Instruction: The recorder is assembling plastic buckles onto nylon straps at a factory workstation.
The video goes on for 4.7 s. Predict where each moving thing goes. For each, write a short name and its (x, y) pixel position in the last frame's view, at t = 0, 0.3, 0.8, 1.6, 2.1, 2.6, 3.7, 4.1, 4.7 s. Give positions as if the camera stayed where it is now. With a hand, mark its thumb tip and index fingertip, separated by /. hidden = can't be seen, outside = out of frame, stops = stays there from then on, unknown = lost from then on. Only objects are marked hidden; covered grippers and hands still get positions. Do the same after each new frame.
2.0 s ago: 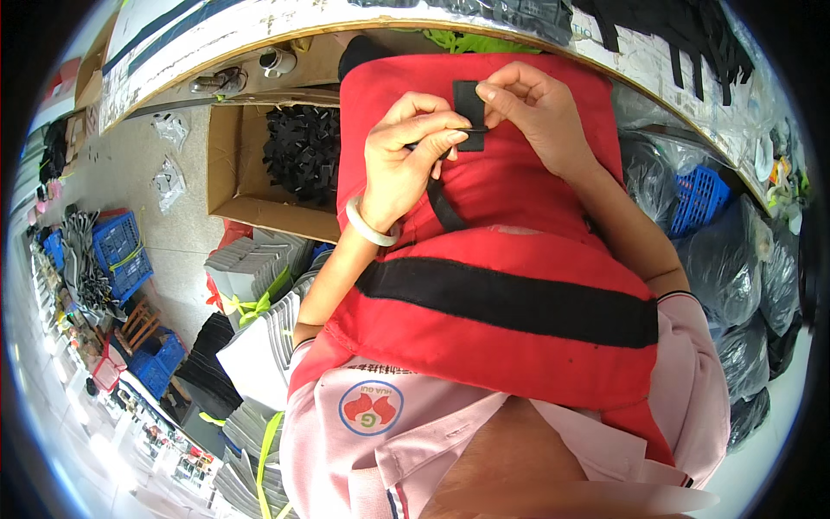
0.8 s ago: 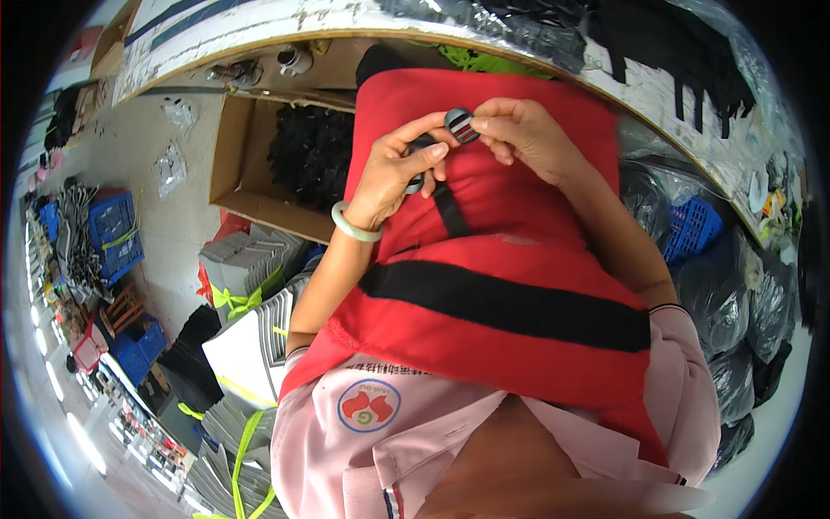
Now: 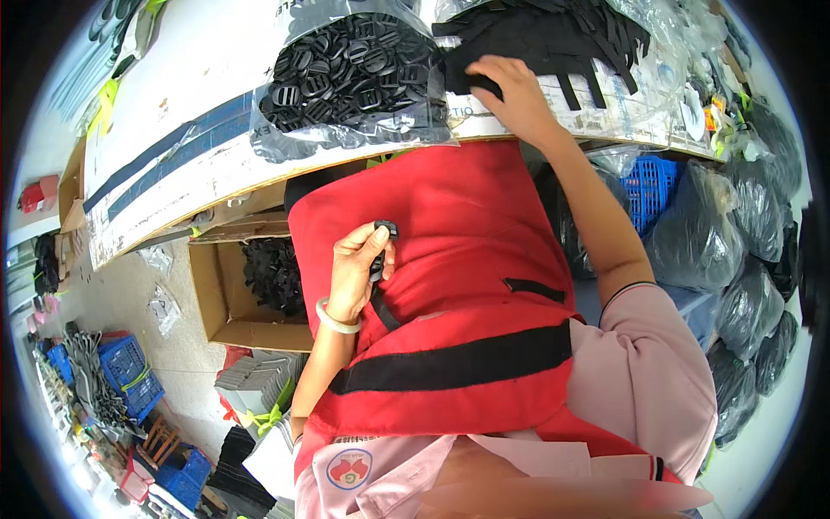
black plastic buckle: (386, 230) (387, 228) (380, 189) (408, 196) (381, 202) (378, 209) (385, 236) (347, 273) hidden
black nylon strap: (484, 84) (501, 109) (443, 88) (449, 213) (424, 228) (414, 228) (384, 242) (344, 251) hidden
black nylon strap: hidden hidden (427, 120) (451, 139) (451, 139) (451, 139) (451, 139) (451, 139) (402, 218)
black plastic buckle: (376, 270) (376, 271) (368, 237) (392, 241) hidden hidden hidden hidden (342, 293)
left hand: (382, 231)/(392, 234) (380, 229)/(394, 233) (365, 190)/(386, 192) (397, 198)/(410, 192) (382, 215)/(377, 202) (367, 222)/(373, 214) (378, 249)/(379, 237) (330, 282)/(333, 270) (324, 252)/(334, 235)
right hand: (479, 92)/(475, 70) (496, 102)/(495, 91) (440, 82)/(436, 71) (427, 183)/(426, 191) (405, 206)/(405, 219) (390, 203)/(380, 206) (389, 223)/(385, 220) (383, 219)/(380, 201) (400, 212)/(397, 204)

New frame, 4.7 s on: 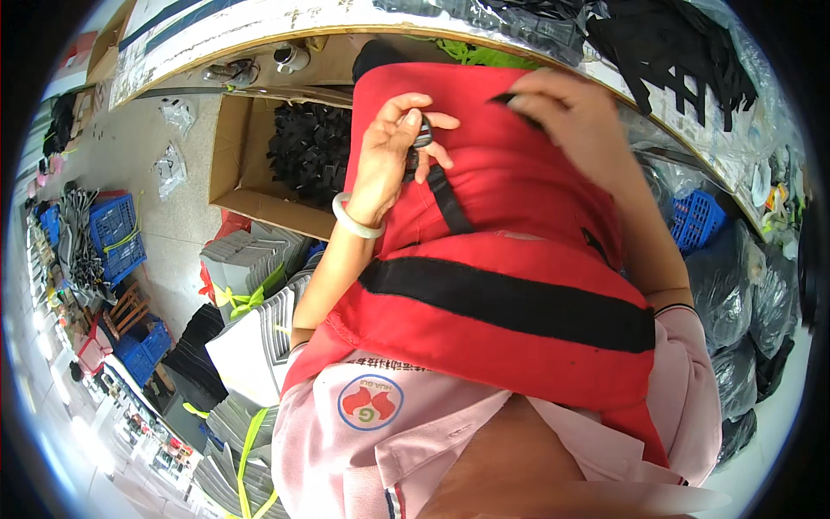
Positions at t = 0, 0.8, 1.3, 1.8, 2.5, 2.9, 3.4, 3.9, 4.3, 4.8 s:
black nylon strap: (521, 109) (485, 137) (488, 138) (465, 109) (484, 111) (477, 116) (468, 106) (474, 105) (475, 123) (485, 129)
black plastic buckle: (423, 132) (454, 102) (460, 98) (457, 109) (470, 98) (472, 99) (469, 98) (470, 115) (477, 132) (481, 150)
black plastic buckle: (410, 165) hidden hidden (425, 150) hidden hidden hidden hidden hidden hidden
left hand: (411, 112)/(427, 100) (454, 111)/(466, 113) (457, 116)/(458, 98) (441, 102)/(457, 104) (462, 104)/(465, 93) (466, 109)/(464, 94) (461, 107)/(460, 92) (461, 122)/(465, 108) (466, 136)/(475, 125) (466, 154)/(474, 140)
right hand: (522, 103)/(518, 95) (479, 113)/(476, 127) (487, 94)/(474, 96) (469, 105)/(458, 99) (494, 102)/(492, 109) (483, 110)/(486, 119) (483, 103)/(475, 106) (492, 105)/(491, 100) (490, 125)/(486, 129) (498, 106)/(485, 108)

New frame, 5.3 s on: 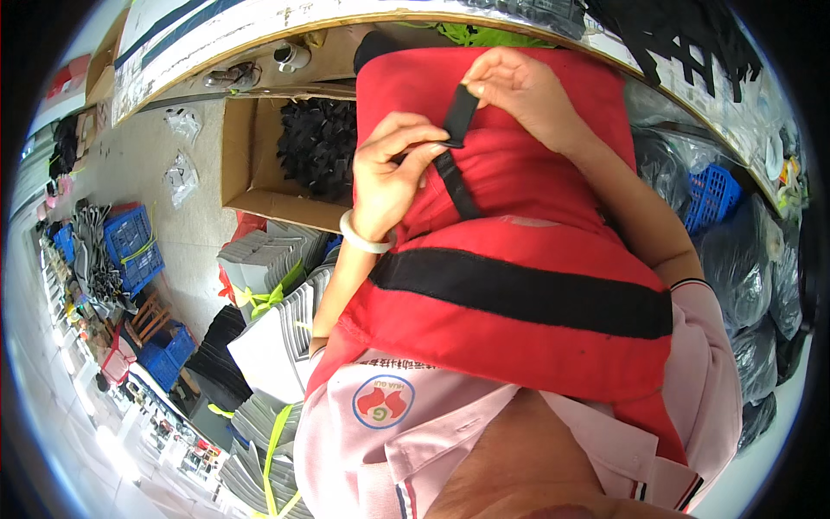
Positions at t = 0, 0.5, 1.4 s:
left hand: (432, 150)/(436, 138) (424, 123)/(425, 92) (457, 106)/(465, 120)
right hand: (475, 86)/(468, 81) (440, 163)/(428, 150) (627, 39)/(626, 24)

